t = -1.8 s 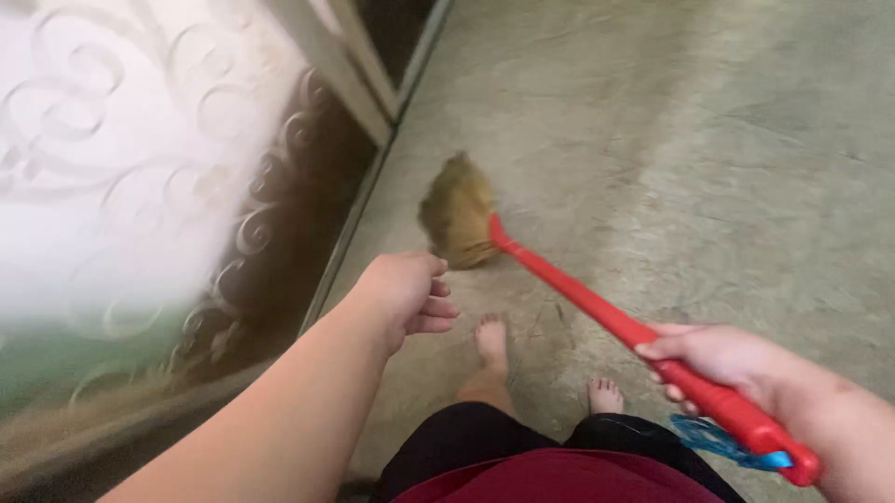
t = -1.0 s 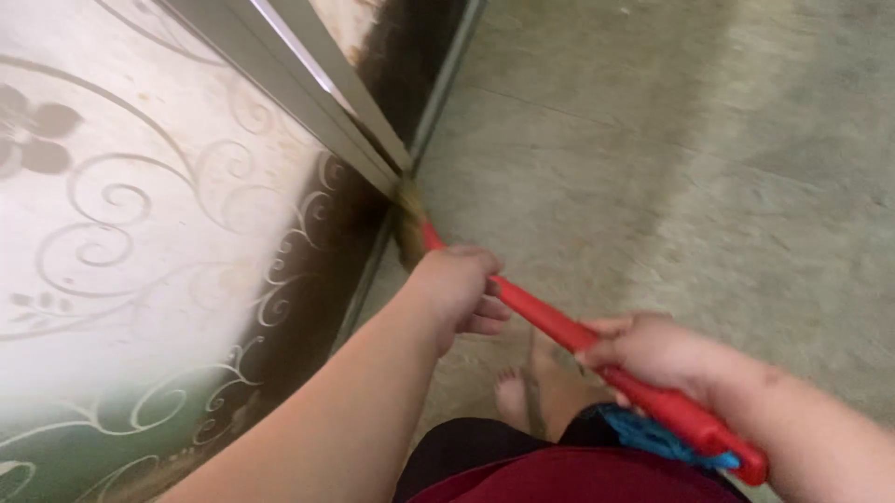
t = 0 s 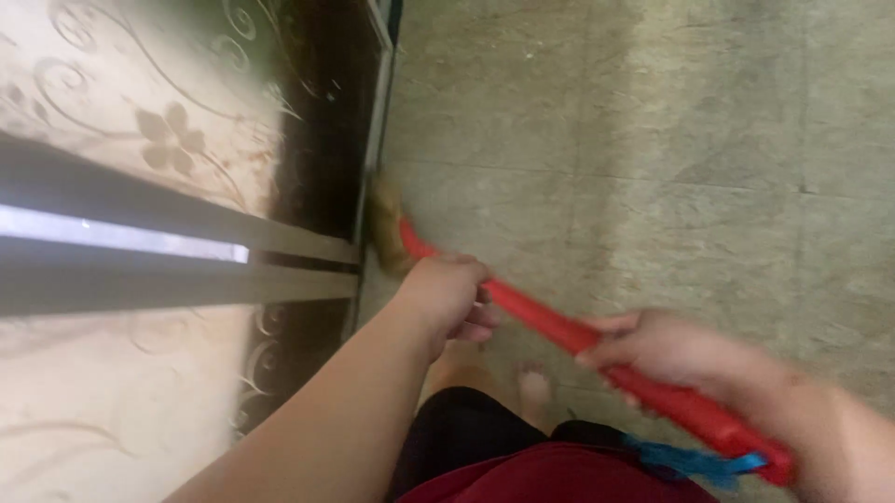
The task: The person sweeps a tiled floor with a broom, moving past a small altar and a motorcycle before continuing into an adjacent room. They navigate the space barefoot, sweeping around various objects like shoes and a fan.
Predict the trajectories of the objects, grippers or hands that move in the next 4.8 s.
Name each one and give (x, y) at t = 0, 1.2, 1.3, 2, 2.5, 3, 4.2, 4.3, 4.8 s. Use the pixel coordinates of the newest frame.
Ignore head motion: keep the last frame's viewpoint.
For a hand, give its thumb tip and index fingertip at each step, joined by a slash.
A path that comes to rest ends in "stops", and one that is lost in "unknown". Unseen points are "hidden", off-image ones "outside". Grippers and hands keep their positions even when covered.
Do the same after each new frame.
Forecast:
red-handled straw broom: (524, 307) (509, 218) (542, 217) (603, 261) (763, 292) (610, 115) outside outside outside
left hand: (481, 268)/(489, 270) (422, 151)/(429, 163) (434, 150)/(441, 162) (572, 177)/(569, 185) (643, 173)/(639, 181) (565, 101)/(566, 121) outside outside outside
right hand: (580, 360)/(573, 335) (551, 259)/(547, 267) (591, 268)/(587, 281) (680, 328)/(663, 305) (818, 383)/(807, 374) (665, 181)/(657, 174) outside/(562, 27) (580, 11)/(576, 38) outside

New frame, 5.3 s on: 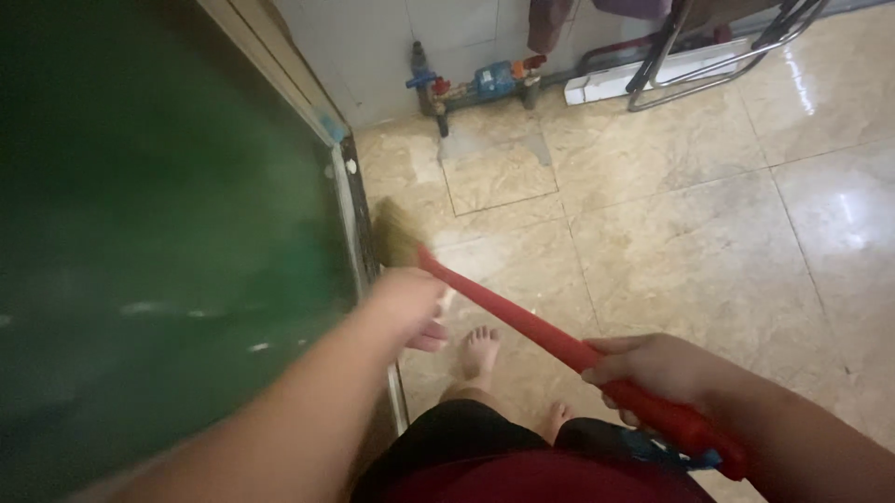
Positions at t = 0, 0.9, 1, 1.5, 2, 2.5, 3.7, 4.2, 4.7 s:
red-handled straw broom: (510, 313) (566, 181) (584, 191) (681, 200) (576, 214) (514, 180) (752, 334) (727, 499) (706, 407)
left hand: (444, 290)/(449, 295) (476, 220)/(475, 227) (477, 207)/(475, 216) (545, 188)/(540, 201) (450, 181)/(450, 191) (456, 173)/(454, 184) (750, 382)/(707, 392) (698, 492)/(665, 473) (687, 387)/(660, 373)
right hand: (592, 370)/(588, 364) (632, 223)/(631, 243) (646, 230)/(647, 246) (730, 261)/(727, 276) (633, 267)/(634, 300) (563, 240)/(563, 243) (727, 399)/(689, 397) outside outside

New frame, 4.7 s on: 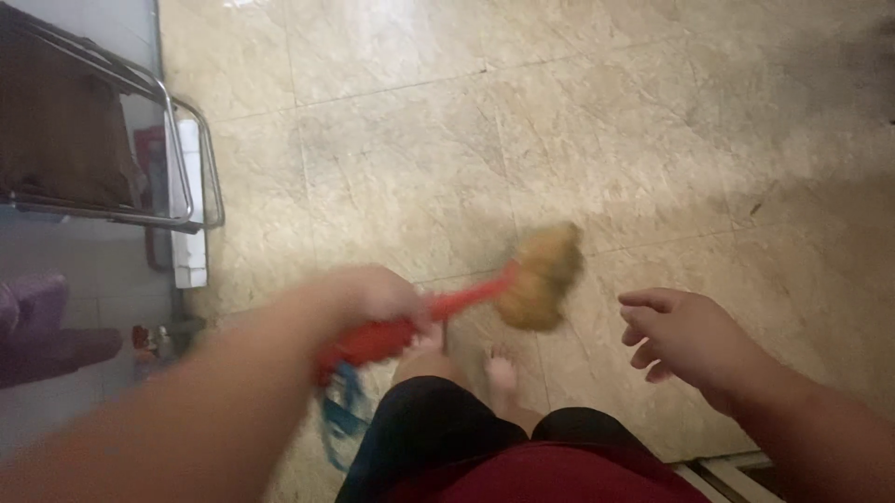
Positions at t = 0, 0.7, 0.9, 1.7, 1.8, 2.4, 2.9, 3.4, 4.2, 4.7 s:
red-handled straw broom: (454, 302) (388, 135) (464, 204) (387, 54) (437, 72) (562, 132) (601, 47) (662, 121) outside outside
left hand: (430, 327)/(424, 335) (355, 195)/(371, 191) (422, 255)/(441, 258) (367, 117)/(360, 125) (405, 130)/(401, 137) (530, 154)/(512, 170) (575, 91)/(560, 98) (631, 134)/(608, 149) outside outside
right hand: (624, 306)/(624, 305) (538, 195)/(544, 206) (547, 193)/(553, 205) (576, 176)/(575, 191) (599, 177)/(595, 192) (788, 137)/(764, 154) (812, 153)/(787, 168) (838, 117)/(809, 137) outside outside

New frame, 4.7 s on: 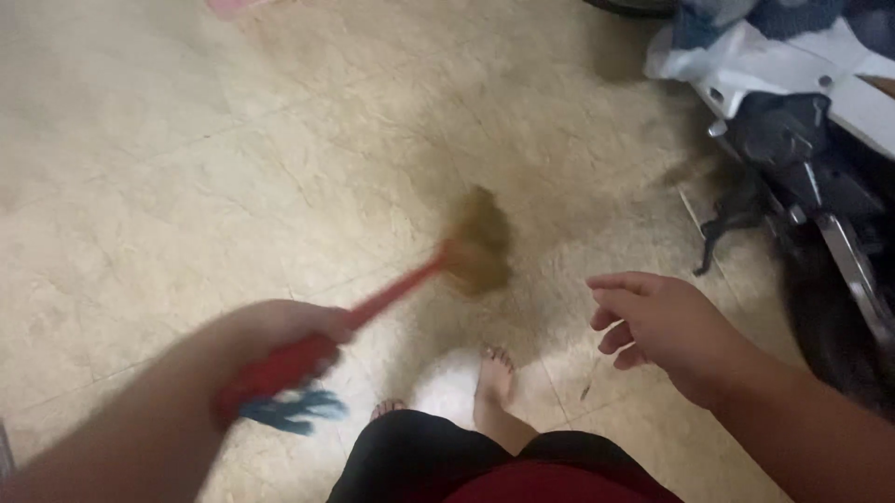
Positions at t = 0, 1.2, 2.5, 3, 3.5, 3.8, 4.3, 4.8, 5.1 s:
red-handled straw broom: (385, 298) (353, 147) (364, 5) outside outside outside outside outside outside
left hand: (348, 335)/(341, 346) (325, 172)/(321, 193) (380, 42)/(372, 71) outside/(479, 21) outside outside outside outside outside
right hand: (595, 288)/(586, 288) (586, 140)/(579, 156) outside outside outside outside outside outside outside

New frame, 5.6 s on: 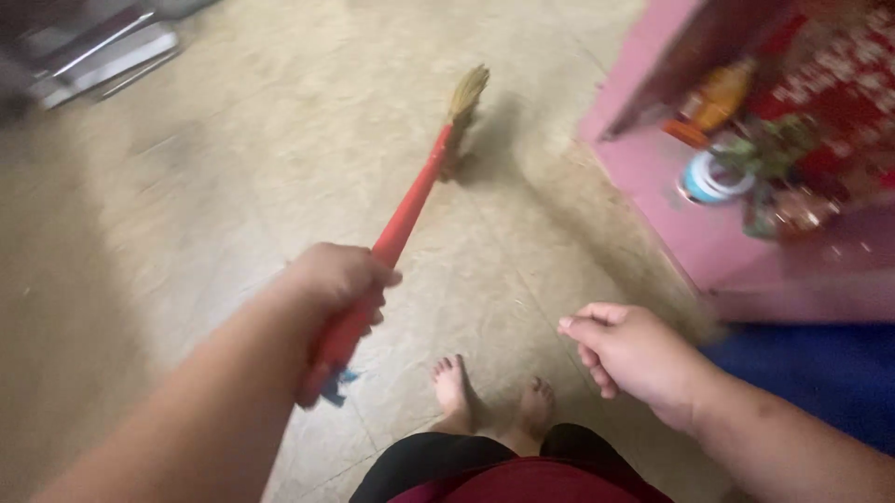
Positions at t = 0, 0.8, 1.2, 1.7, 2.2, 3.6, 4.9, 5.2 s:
red-handled straw broom: (406, 217) (383, 228) (414, 218) (468, 295) (544, 116) (381, 76) outside (346, 4)
left hand: (394, 278)/(386, 289) (421, 256)/(429, 275) (356, 181)/(375, 199) (352, 179)/(363, 188) (387, 137)/(400, 150) (279, 56)/(295, 77) outside outside
right hand: (561, 321)/(570, 348) (440, 251)/(442, 283) (444, 224)/(452, 248) (520, 285)/(520, 295) (596, 125)/(602, 137) (435, 87)/(444, 82) outside/(366, 4) outside/(394, 21)

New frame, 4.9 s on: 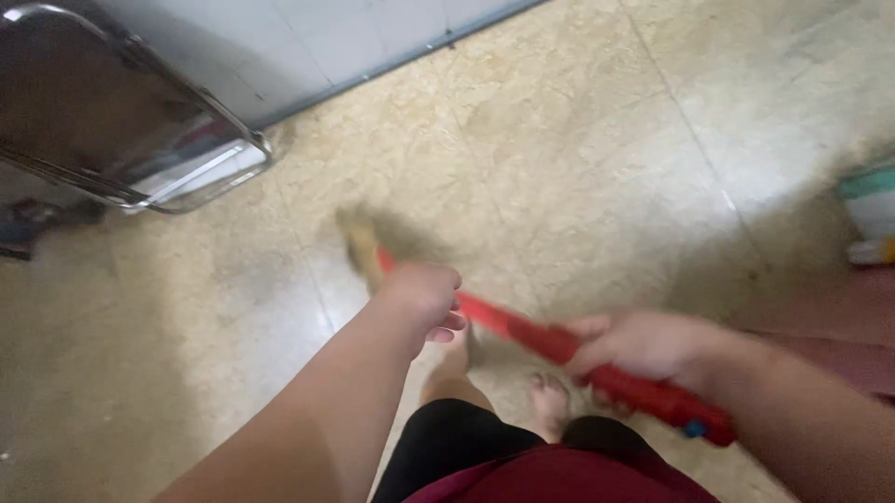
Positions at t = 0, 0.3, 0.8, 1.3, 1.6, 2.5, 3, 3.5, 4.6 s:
red-handled straw broom: (503, 323) (505, 283) (618, 163) (431, 208) (548, 133) (393, 112) (476, 71) (362, 70) (416, 86)
left hand: (451, 279)/(454, 286) (391, 228)/(398, 240) (370, 198)/(377, 208) (359, 178)/(369, 185) (393, 146)/(405, 158) (377, 106)/(384, 128) (331, 37)/(339, 62) (327, 32)/(335, 55) (318, 54)/(325, 75)
right hand: (572, 370)/(546, 336) (569, 328)/(566, 324) (666, 242)/(680, 239) (487, 229)/(481, 234) (608, 155)/(616, 173) (441, 122)/(447, 145) (527, 94)/(534, 124) (406, 74)/(415, 99) (460, 91)/(468, 124)

